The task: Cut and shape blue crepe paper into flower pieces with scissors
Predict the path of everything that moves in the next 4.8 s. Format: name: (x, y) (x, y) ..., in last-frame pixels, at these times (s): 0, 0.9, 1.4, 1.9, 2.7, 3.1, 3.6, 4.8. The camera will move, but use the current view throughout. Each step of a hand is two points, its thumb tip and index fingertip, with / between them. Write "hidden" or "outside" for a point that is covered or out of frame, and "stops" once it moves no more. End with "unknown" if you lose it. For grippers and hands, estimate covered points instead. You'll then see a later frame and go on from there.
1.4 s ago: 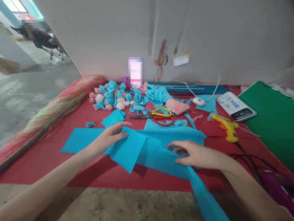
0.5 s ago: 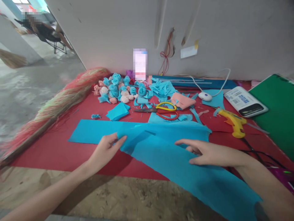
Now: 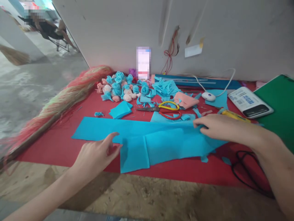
folded blue crepe paper strip: (172, 146) (167, 129) (172, 123) (190, 128) (140, 131) (142, 131) (142, 129) (155, 141)
left hand: (119, 146)/(118, 138) (150, 169)/(159, 153) (143, 155)/(153, 145) (146, 148)/(158, 136) (146, 149)/(150, 142) (142, 148)/(151, 144) (143, 142)/(154, 142) (161, 154)/(169, 147)
right hand: (202, 127)/(198, 131) (185, 123)/(188, 134) (187, 111)/(195, 120) unknown

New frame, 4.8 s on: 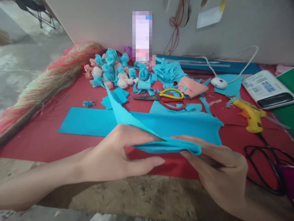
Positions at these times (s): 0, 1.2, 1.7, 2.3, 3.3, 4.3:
folded blue crepe paper strip: (154, 141) (154, 148) (151, 144) (177, 142) (179, 136) (175, 153)
left hand: (162, 161)/(173, 152) (182, 148)/(180, 158) (181, 148)/(182, 154) (163, 126)/(166, 134) (155, 132)/(158, 121) (154, 149)/(160, 148)
right hand: (179, 151)/(180, 144) (172, 153)/(167, 151) (171, 150)/(165, 159) (190, 149)/(192, 142) (204, 141)/(205, 148) (198, 147)/(210, 138)

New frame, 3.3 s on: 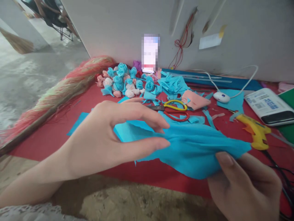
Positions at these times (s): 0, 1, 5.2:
folded blue crepe paper strip: (184, 149) (181, 164) (166, 140)
left hand: (164, 143)/(167, 134) (161, 159)/(167, 158) (156, 88)/(149, 95)
right hand: (207, 155)/(208, 162) (201, 160)/(212, 153) (237, 166)/(222, 124)

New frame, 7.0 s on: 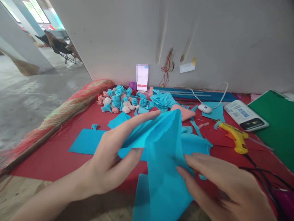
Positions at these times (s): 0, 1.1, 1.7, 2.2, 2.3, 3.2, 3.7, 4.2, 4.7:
folded blue crepe paper strip: (164, 160) (163, 180) (161, 194) (163, 187) (163, 187) (161, 188) (160, 187) (155, 179) (161, 156)
left hand: (140, 143)/(158, 115) (134, 165)/(167, 163) (157, 184)/(161, 178) (160, 179)/(164, 182) (161, 180)/(163, 183) (161, 166)/(164, 168) (159, 159)/(164, 162) (158, 146)/(159, 151) (147, 129)/(145, 132)
right hand: (183, 171)/(174, 165) (187, 135)/(176, 133) (170, 161)/(156, 173) (173, 162)/(188, 172) (175, 163)/(184, 175) (173, 161)/(172, 154) (172, 143)/(172, 152) (161, 139)/(162, 145) (180, 115)/(178, 120)

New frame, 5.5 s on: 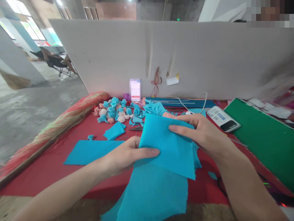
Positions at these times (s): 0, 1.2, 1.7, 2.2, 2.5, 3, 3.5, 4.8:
folded blue crepe paper strip: (161, 169) (159, 172) (144, 182) (132, 174) (136, 182) (137, 183) (135, 182) (135, 179)
left hand: (160, 153)/(165, 151) (163, 190)/(169, 165) unknown
right hand: (169, 124)/(164, 125) (185, 151)/(181, 153) (183, 154)/(183, 159) (171, 162)/(173, 169) (170, 162)/(171, 169) (179, 168)/(171, 165) (185, 177)/(176, 175) (179, 164)/(173, 159)

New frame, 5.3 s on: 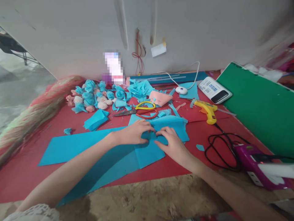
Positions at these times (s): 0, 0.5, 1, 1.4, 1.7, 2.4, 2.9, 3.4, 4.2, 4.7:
folded blue crepe paper strip: (120, 165) (118, 163) (118, 155) (134, 135) (134, 124) (138, 128) (135, 127) (136, 132) (139, 146) (141, 145)
left hand: (148, 141)/(155, 133) (153, 134)/(152, 135) (148, 124)/(148, 127) (135, 109)/(137, 112) (123, 105)/(128, 108) (122, 112)/(128, 114) (129, 115)/(131, 120) (134, 116)/(133, 123) (135, 130)/(139, 103) (137, 132)/(143, 119)
right hand: (156, 140)/(156, 136) (155, 135)/(154, 138) (157, 127)/(157, 130) (164, 101)/(157, 104) (148, 117)/(145, 105) (155, 110)/(156, 116) (146, 112)/(140, 103) (141, 119)/(137, 113) (149, 108)/(145, 118) (151, 111)/(148, 121)

